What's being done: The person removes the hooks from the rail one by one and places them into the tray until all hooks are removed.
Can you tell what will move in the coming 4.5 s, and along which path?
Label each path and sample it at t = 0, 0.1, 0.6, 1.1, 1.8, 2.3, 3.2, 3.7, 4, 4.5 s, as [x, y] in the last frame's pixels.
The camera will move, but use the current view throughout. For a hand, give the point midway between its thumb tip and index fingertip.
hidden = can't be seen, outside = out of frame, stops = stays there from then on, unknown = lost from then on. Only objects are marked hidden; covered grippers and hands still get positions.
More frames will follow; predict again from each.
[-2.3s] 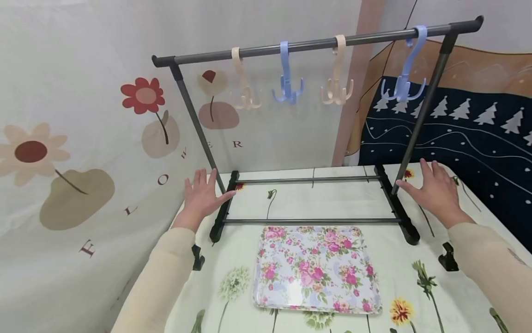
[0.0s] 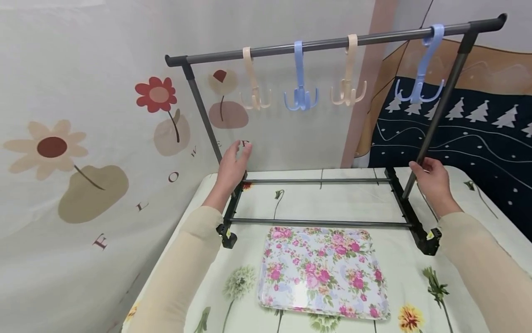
left hand: [237, 142] [236, 141] [235, 132] [228, 115] [224, 86] [235, 72] [243, 75] stops

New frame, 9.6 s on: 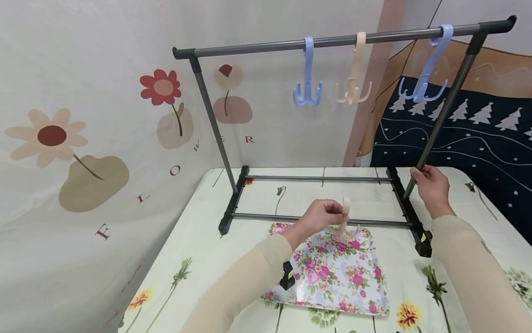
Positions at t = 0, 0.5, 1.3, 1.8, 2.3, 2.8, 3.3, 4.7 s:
peach plastic multi-prong hook: [344, 222] [348, 229] [343, 234] stops
left hand: [341, 218] [344, 226] [341, 229] [330, 220] [320, 195] [307, 167] [299, 146] [303, 68]

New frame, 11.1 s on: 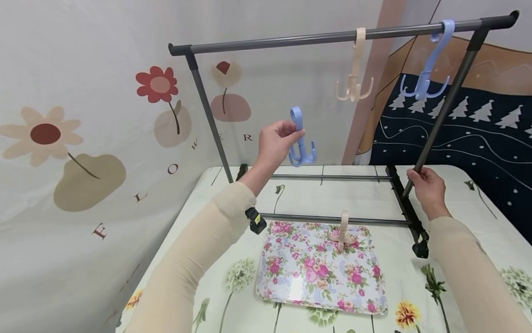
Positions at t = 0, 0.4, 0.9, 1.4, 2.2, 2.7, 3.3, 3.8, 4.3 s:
blue plastic multi-prong hook: [300, 138] [303, 150] [304, 167] [304, 183] [309, 206] [308, 218] [308, 225] stops
left hand: [295, 132] [298, 145] [299, 161] [300, 179] [304, 203] [304, 214] [304, 221] [302, 222] [297, 218]

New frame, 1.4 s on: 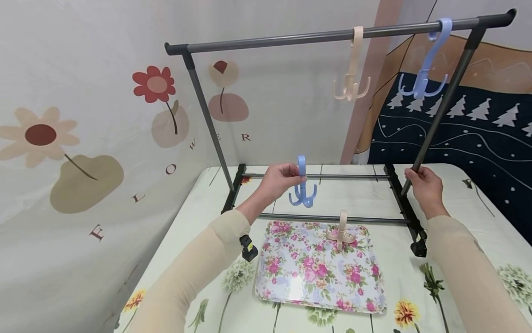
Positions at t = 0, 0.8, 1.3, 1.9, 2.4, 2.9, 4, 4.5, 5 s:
blue plastic multi-prong hook: [303, 182] [307, 206] [307, 218] [307, 225] stops
left hand: [298, 179] [302, 203] [302, 214] [303, 221] [301, 222] [295, 217] [255, 178] [231, 167] [208, 156]

